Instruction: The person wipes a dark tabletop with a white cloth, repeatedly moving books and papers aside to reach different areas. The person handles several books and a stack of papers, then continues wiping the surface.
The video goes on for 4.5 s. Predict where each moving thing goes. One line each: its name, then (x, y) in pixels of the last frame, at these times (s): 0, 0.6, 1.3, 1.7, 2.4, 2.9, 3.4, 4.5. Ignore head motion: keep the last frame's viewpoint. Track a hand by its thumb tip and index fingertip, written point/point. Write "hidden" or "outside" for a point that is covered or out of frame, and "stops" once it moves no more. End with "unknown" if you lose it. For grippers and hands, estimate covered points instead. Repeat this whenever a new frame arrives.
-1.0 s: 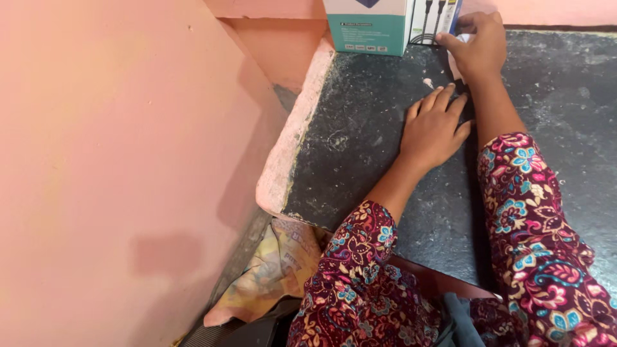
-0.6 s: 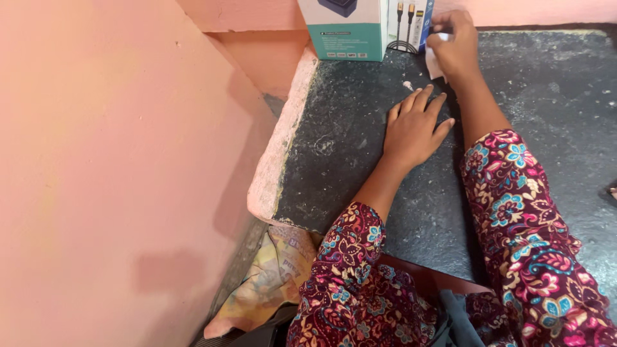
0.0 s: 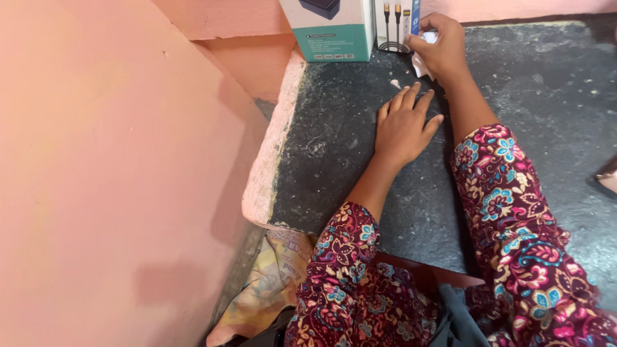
white and teal USB charger box: (328, 23) (328, 23) (328, 23) (328, 23) (450, 123) (528, 281) (557, 276) (511, 252)
small white and blue cable box: (397, 25) outside outside outside outside hidden hidden hidden
white cloth: (421, 58) (585, 85) (453, 98) (382, 87) (482, 168) (571, 338) (587, 345) hidden
left hand: (440, 118)/(429, 90) (436, 127)/(428, 96) (389, 94)/(370, 75) (299, 61)/(278, 61) (416, 166)/(375, 124) (475, 290)/(452, 237) (509, 304)/(460, 224) (504, 263)/(434, 224)
right hand: (409, 39)/(416, 34) outside (448, 80)/(460, 68) (361, 83)/(382, 46) (443, 155)/(471, 107) (529, 312)/(569, 262) (554, 314)/(571, 283) (567, 290)/(578, 275)

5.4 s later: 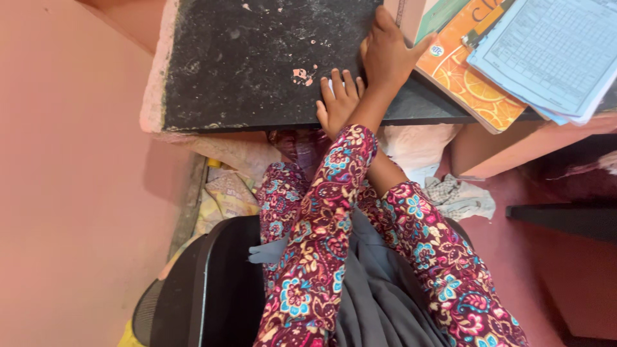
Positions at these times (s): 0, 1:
white and teal USB charger box: (424, 14) (404, 16)
left hand: (434, 36)/(388, 14) (194, 114)/(189, 111)
right hand: (318, 105)/(324, 77) (318, 58)/(332, 15)

